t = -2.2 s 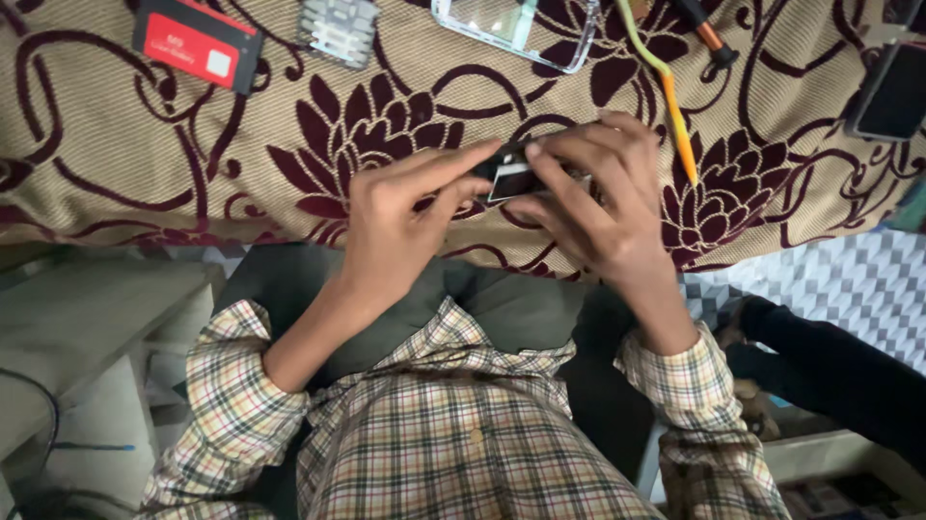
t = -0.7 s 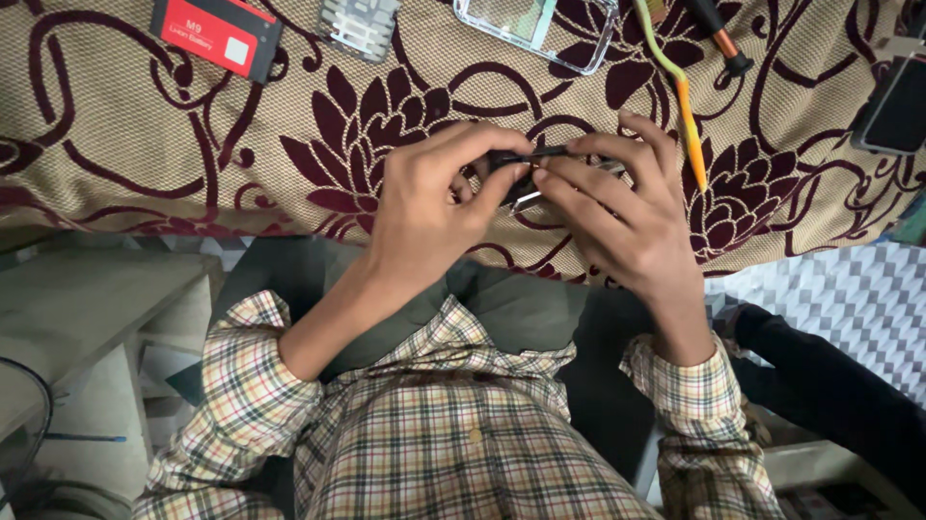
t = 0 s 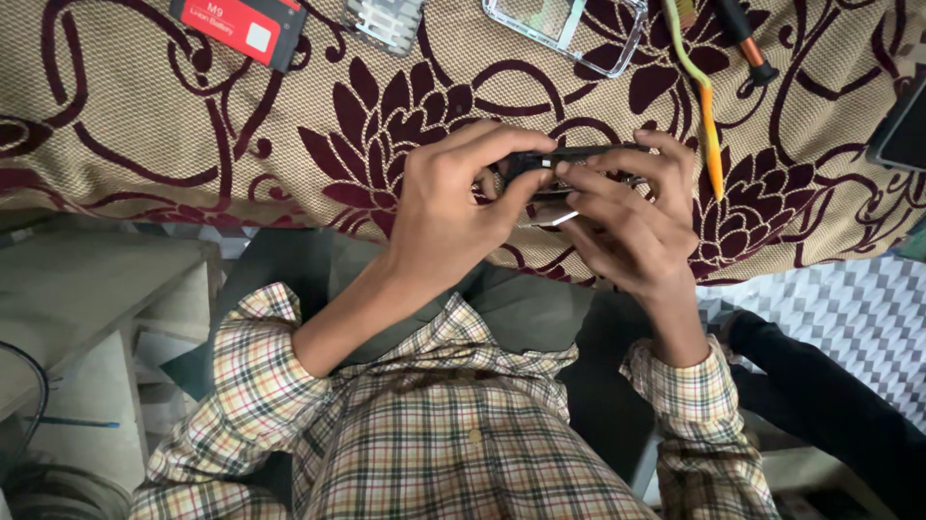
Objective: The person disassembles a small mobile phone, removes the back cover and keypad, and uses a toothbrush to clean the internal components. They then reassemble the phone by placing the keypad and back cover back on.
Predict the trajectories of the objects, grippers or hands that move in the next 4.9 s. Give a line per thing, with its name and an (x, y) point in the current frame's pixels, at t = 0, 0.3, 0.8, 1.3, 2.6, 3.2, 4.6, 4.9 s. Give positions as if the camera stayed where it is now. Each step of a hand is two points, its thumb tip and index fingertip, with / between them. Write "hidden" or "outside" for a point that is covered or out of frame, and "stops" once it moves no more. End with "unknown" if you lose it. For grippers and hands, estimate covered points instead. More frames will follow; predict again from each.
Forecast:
right hand: (554, 213)/(578, 201) (550, 211)/(581, 198) (543, 227)/(573, 183) (550, 219)/(575, 185) (546, 212)/(575, 179) (558, 200)/(570, 195) (562, 196)/(574, 195) (555, 197)/(573, 186)

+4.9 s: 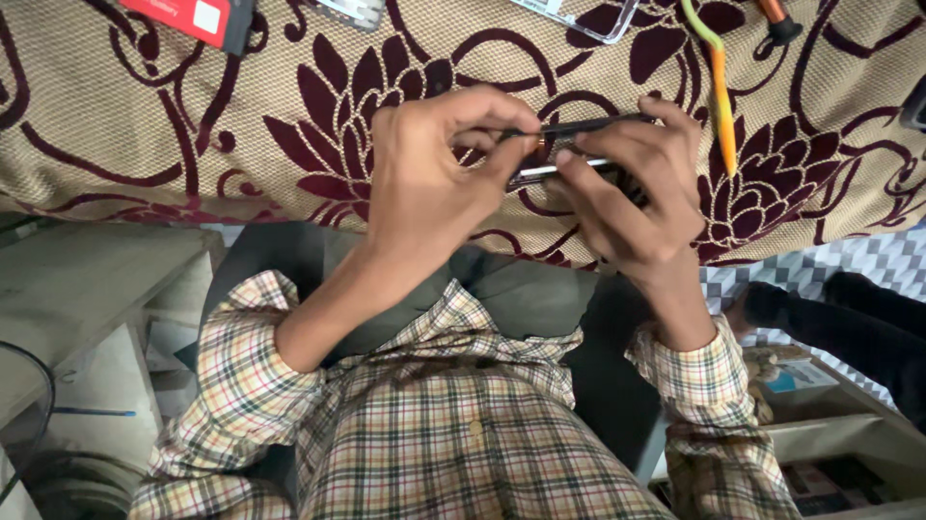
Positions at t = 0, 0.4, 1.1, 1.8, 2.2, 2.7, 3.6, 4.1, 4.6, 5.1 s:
small black mobile phone body: (561, 147) (561, 149) (556, 151) (576, 139) (580, 137) (576, 138) (573, 143) (581, 149) (566, 138) (582, 146)
silver phone front cover: (573, 12) (573, 12) (573, 12) (573, 12) (573, 12) (573, 12) (573, 12) (573, 12) outside (601, 145)
left hand: (522, 139)/(533, 115) (483, 153)/(528, 141) (517, 211)/(529, 135) (536, 177)/(578, 123) (537, 171)/(577, 126) (525, 169)/(580, 126) (537, 184)/(571, 149) (550, 200)/(582, 120) (545, 177)/(569, 122) (550, 225)/(546, 93)
right hand: (546, 176)/(564, 163) (539, 185)/(554, 159) (549, 196)/(575, 119) (620, 171)/(653, 129) (628, 175)/(645, 144) (627, 172)/(641, 140) (625, 171)/(639, 139) (617, 186)/(653, 136) (608, 36)/outside (687, 107)/(654, 90)

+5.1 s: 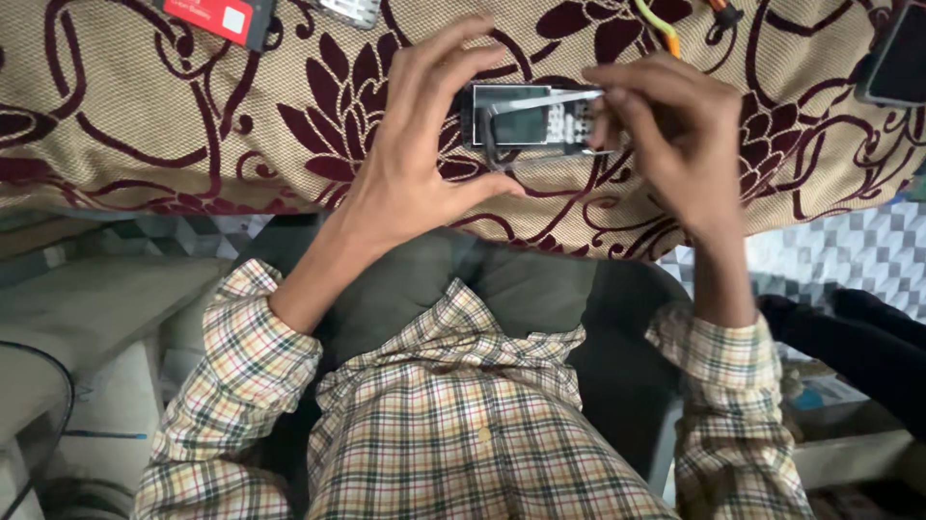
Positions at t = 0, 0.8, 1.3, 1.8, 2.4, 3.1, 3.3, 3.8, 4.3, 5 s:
silver phone front cover: (553, 124) (523, 119) (525, 118) (523, 126) (511, 16) outside (520, 17) stops
phone keypad: (347, 9) (347, 9) (347, 9) (347, 9) (474, 47) (598, 85) (633, 96) (565, 182) (553, 212) (559, 209)
orange and green toothbrush: (666, 32) (666, 32) (666, 32) (666, 32) (666, 32) (666, 32) (666, 32) (687, 41) (591, 244) (589, 258)
left hand: (515, 197)/(490, 69) (496, 162)/(493, 117) (480, 162)/(514, 62) (478, 167)/(520, 80) (491, 64)/outside (533, 120)/(531, 49) (547, 187)/(540, 77) (560, 231)/(570, 126) (551, 246)/(543, 159) (540, 246)/(540, 171)
right hand: (620, 82)/(589, 70) (557, 158)/(571, 89) (561, 156)/(588, 71) (554, 173)/(573, 89) (585, 59)/outside outside (670, 85)/(679, 66) (681, 71)/(710, 44) (614, 249)/(615, 223) (608, 266)/(607, 248)

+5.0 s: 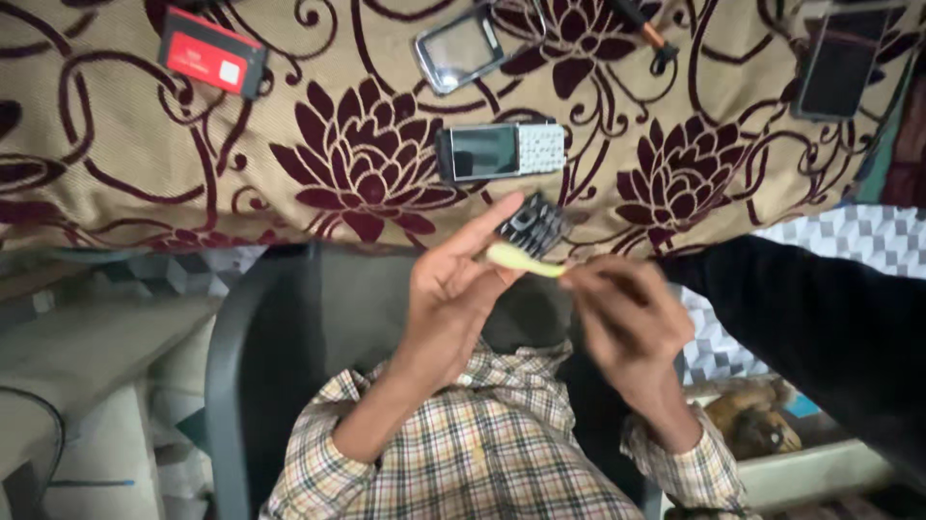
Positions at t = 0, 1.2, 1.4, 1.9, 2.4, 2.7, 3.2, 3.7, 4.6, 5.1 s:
phone keypad: (532, 225) hidden hidden hidden hidden hidden (596, 327) (512, 268) (529, 249) (551, 259)
orange and green toothbrush: (564, 272) (679, 264) (680, 275) (666, 274) (638, 278) (636, 276) (673, 271) (584, 261) (621, 289) (595, 329)
left hand: (514, 263)/(512, 190) (551, 392)/(562, 382) (566, 388)/(575, 379) (568, 393)/(578, 383) (573, 392)/(583, 382) (573, 394)/(584, 385) (591, 338)/(609, 323) (515, 205)/(552, 216) (473, 168)/(590, 201) (477, 165)/(623, 222)
right hand: (583, 279)/(580, 262) (688, 261)/(670, 269) (686, 266)/(670, 273) (667, 267)/(658, 266) (633, 274)/(629, 265) (629, 275)/(626, 264) (668, 268)/(653, 262) (583, 281)/(587, 270) (589, 297)/(591, 279) (577, 311)/(585, 295)

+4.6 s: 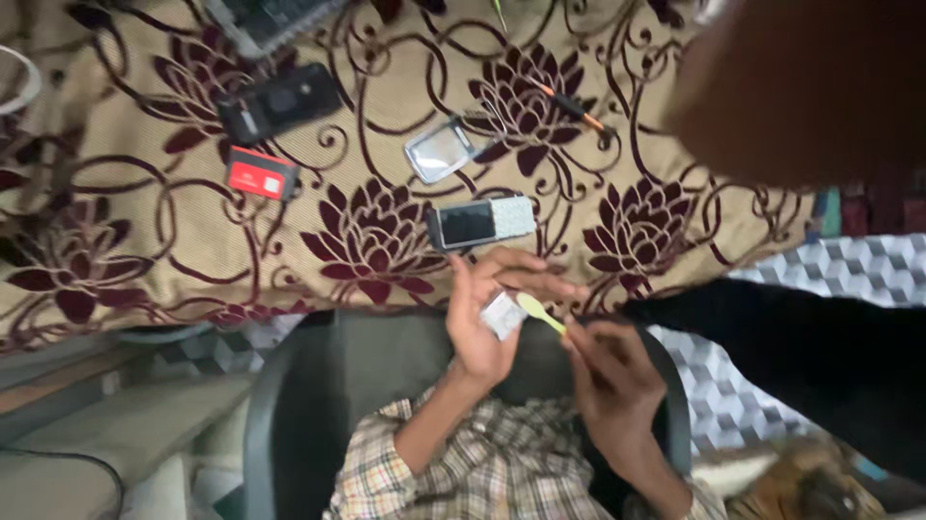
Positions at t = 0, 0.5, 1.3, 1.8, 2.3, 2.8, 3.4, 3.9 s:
phone keypad: (502, 313) (510, 316) (500, 323) (492, 307) (492, 305) (525, 305) (504, 306) (555, 315)
orange and green toothbrush: (564, 331) (537, 357) (514, 341) (526, 355) (548, 331) (537, 326) (587, 341) (619, 347)
left hand: (447, 256)/(538, 269) (441, 251)/(552, 278) (405, 249)/(551, 277) (396, 234)/(516, 248) (395, 230)/(514, 242) (443, 223)/(560, 255) (443, 221)/(532, 250) (556, 284)/(564, 251)
right hand: (567, 354)/(563, 336) (553, 364)/(553, 347) (553, 341)/(563, 330) (555, 348)/(564, 341) (565, 352)/(562, 335) (552, 344)/(557, 326) (569, 355)/(588, 324) (573, 334)/(591, 312)

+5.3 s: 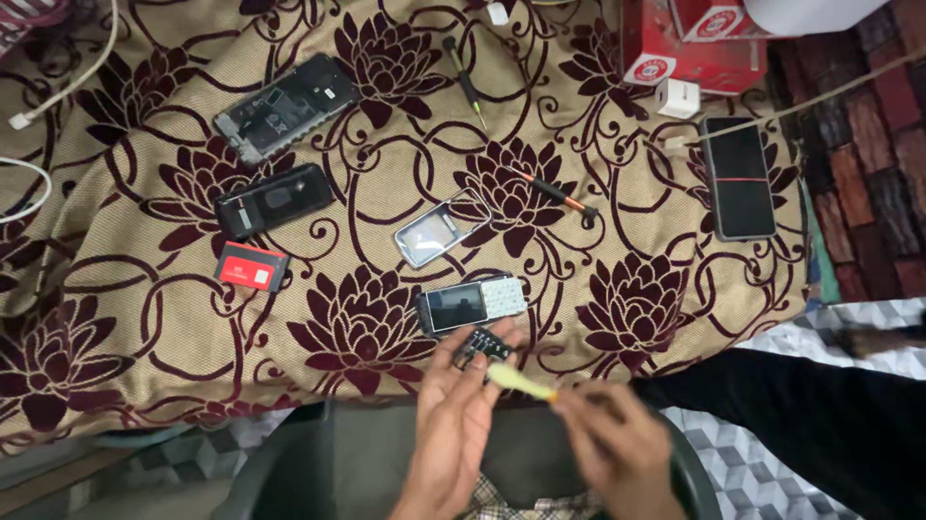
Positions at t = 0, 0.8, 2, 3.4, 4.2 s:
phone keypad: (483, 351) (490, 290) (485, 303) stops
orange and green toothbrush: (553, 396) (591, 243) stops
left hand: (468, 355)/(478, 324) (495, 297)/(485, 266) (476, 335)/(476, 280) (480, 334)/(471, 284) (488, 341)/(466, 274)
right hand: (569, 407)/(564, 384) (532, 308)/(527, 271) (521, 316)/(521, 269) (524, 330)/(515, 276) (496, 331)/(496, 272)

